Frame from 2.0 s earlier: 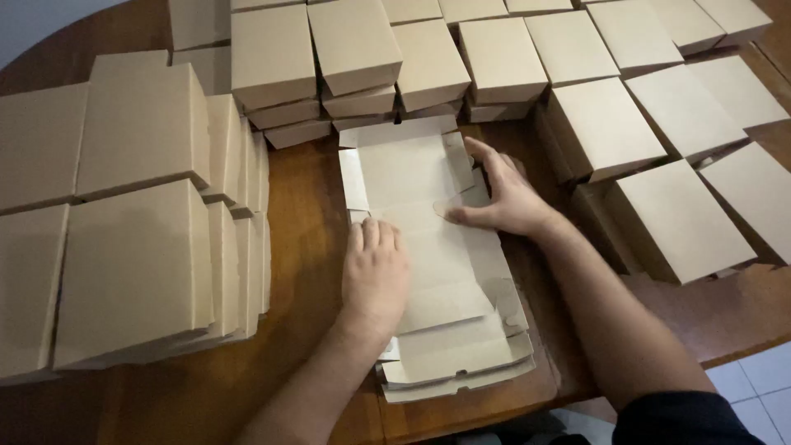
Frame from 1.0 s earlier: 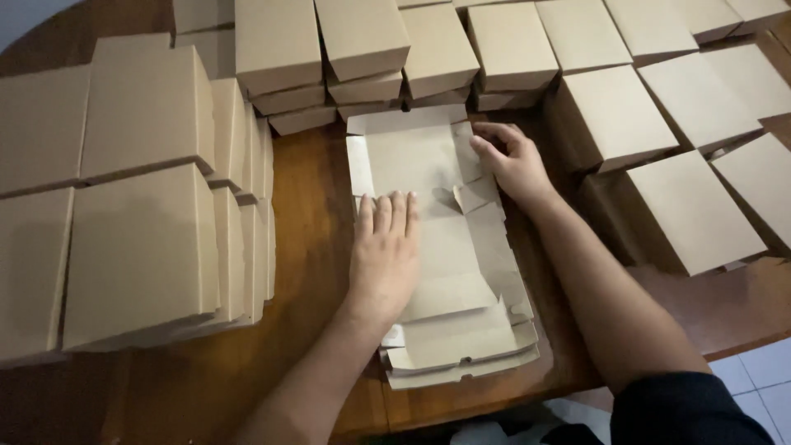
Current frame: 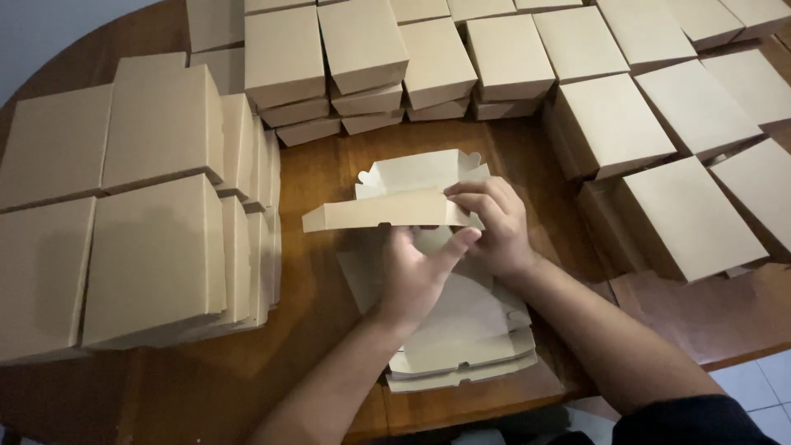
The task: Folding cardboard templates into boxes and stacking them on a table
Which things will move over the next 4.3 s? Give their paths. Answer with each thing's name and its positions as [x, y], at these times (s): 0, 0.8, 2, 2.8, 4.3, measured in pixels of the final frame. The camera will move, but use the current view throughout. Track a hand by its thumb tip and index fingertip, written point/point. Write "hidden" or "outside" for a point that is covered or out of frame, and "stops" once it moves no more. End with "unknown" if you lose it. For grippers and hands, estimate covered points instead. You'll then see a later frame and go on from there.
left hand: [477, 227]/[445, 207] [434, 219]/[425, 222] [430, 218]/[432, 213] [429, 212]/[431, 209] [374, 200]/[362, 183]
right hand: [444, 224]/[448, 201] [455, 201]/[453, 197] [453, 203]/[456, 204] [438, 225]/[442, 208] [498, 183]/[485, 152]

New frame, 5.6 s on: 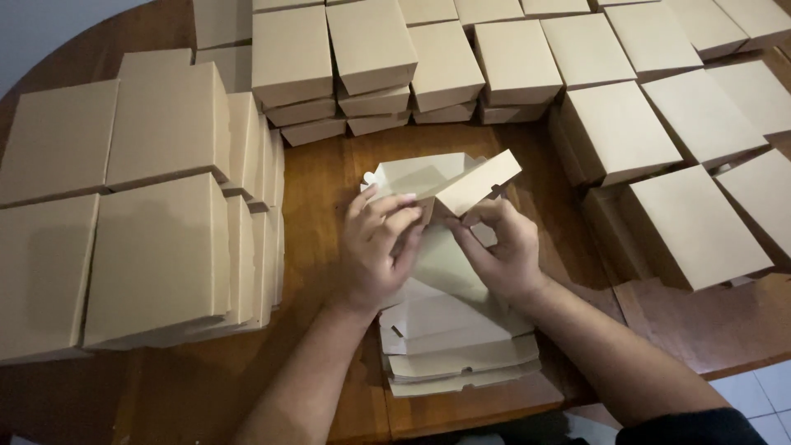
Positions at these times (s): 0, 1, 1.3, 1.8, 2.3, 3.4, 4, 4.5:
left hand: [420, 225]/[419, 213] [427, 233]/[424, 222] [422, 228]/[422, 221] [417, 223]/[412, 226] [425, 231]/[424, 229] [400, 208]/[390, 204] [393, 215]/[385, 219] [379, 216]/[371, 225]
right hand: [456, 223]/[470, 220] [440, 227]/[442, 223] [437, 226]/[441, 218] [434, 230]/[436, 224] [443, 235]/[442, 220] [486, 188]/[492, 187] [507, 188]/[517, 208] [488, 200]/[502, 207]

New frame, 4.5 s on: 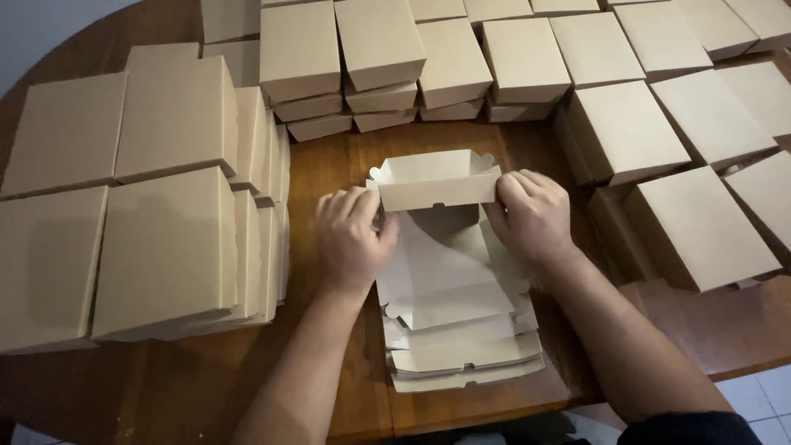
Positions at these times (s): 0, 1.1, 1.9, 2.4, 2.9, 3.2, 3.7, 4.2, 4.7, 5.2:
brown cardboard box template: [442, 241] [431, 210] [479, 155] [434, 185] [405, 172] [408, 184] [395, 188] [399, 194] [429, 197] [401, 174]
left hand: [383, 213]/[376, 221] [341, 199]/[337, 214] [367, 191]/[388, 225] [432, 235]/[432, 211] [439, 231]/[435, 228] [438, 229]/[434, 229] [438, 228]/[433, 226] [439, 233]/[436, 233] [452, 246]/[454, 261] [449, 234]/[440, 220]
right hand: [493, 198]/[507, 205] [499, 187]/[528, 176] [575, 154]/[604, 173] [450, 241]/[435, 244] [459, 262]/[448, 235] [457, 240]/[461, 233] [457, 221]/[470, 222] [447, 246]/[460, 198] [444, 276]/[467, 171] [436, 266]/[451, 217]

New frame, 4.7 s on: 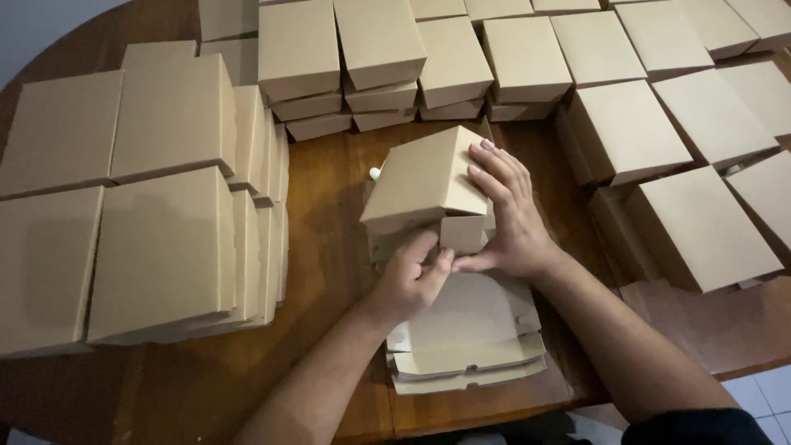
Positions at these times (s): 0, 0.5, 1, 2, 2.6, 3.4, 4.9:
brown cardboard box template: [430, 195] [401, 172] [471, 171] [469, 172] [437, 165] [425, 176] [435, 180]
left hand: [453, 245]/[454, 260] [449, 233]/[440, 219] [454, 228]/[444, 228] [454, 242]/[457, 231] [436, 230]/[443, 207] [437, 218]/[434, 211] [417, 208]/[406, 164]
right hand: [444, 275]/[469, 169] [436, 265]/[452, 216] [447, 245]/[462, 193] [484, 212]/[477, 181] [452, 223]/[447, 215] [454, 227]/[446, 229] [445, 228]/[491, 151]

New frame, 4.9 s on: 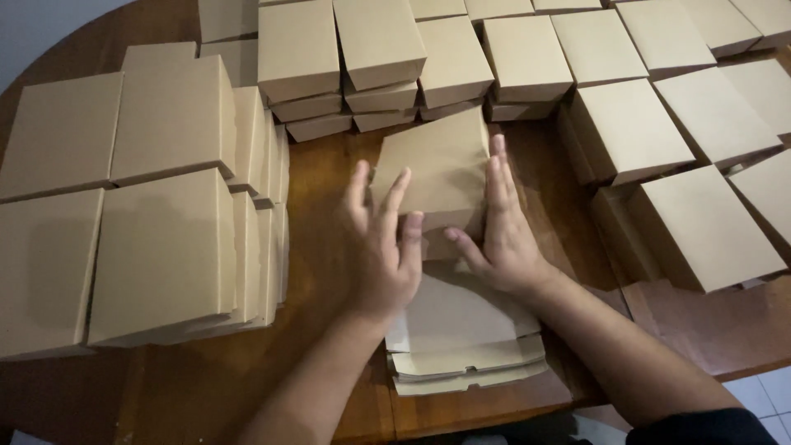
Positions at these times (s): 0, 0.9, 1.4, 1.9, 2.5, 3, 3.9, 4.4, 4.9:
brown cardboard box template: [435, 183] [459, 159] [439, 178] [435, 171] [402, 180] [403, 185] [398, 194] [408, 209] [403, 215]
left hand: [417, 212]/[406, 168] [421, 217]/[382, 168] [436, 238]/[361, 173] [410, 217]/[349, 177] [421, 225]/[433, 196] [441, 230]/[448, 226] [436, 220]/[438, 223] [459, 241]/[464, 238] [457, 252]/[477, 241]
right hand: [445, 231]/[491, 154] [456, 232]/[429, 253] [458, 246]/[498, 217] [459, 219]/[465, 197] [462, 221]/[448, 220] [457, 232]/[462, 231] [456, 221]/[457, 230] [471, 244]/[456, 183] [471, 255]/[455, 190]

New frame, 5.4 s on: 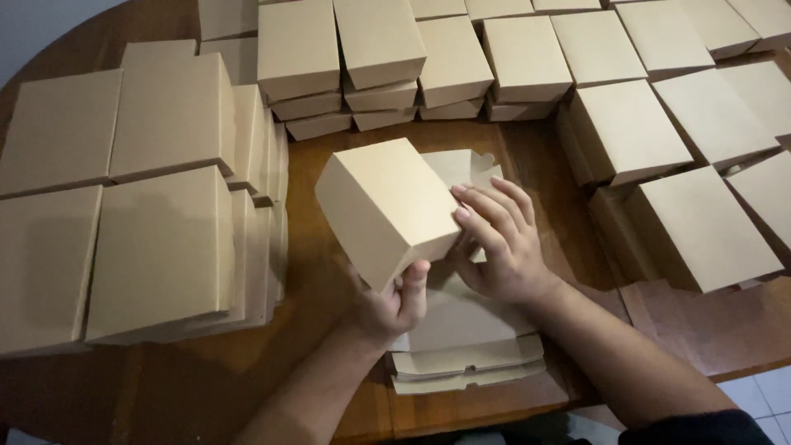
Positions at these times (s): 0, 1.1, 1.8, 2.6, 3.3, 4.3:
brown cardboard box template: [393, 216] [397, 208] [402, 211] [430, 218] [446, 196] [432, 185]
left hand: [428, 263]/[374, 225] [443, 222]/[433, 220] [454, 232]/[437, 227] [451, 293]/[439, 300] [424, 232]/[422, 245] [393, 232]/[359, 158]
right hand: [445, 241]/[454, 213] [452, 232]/[462, 220] [462, 221]/[470, 218] [456, 298]/[464, 199] [522, 195]/[534, 131] [465, 235]/[494, 153]

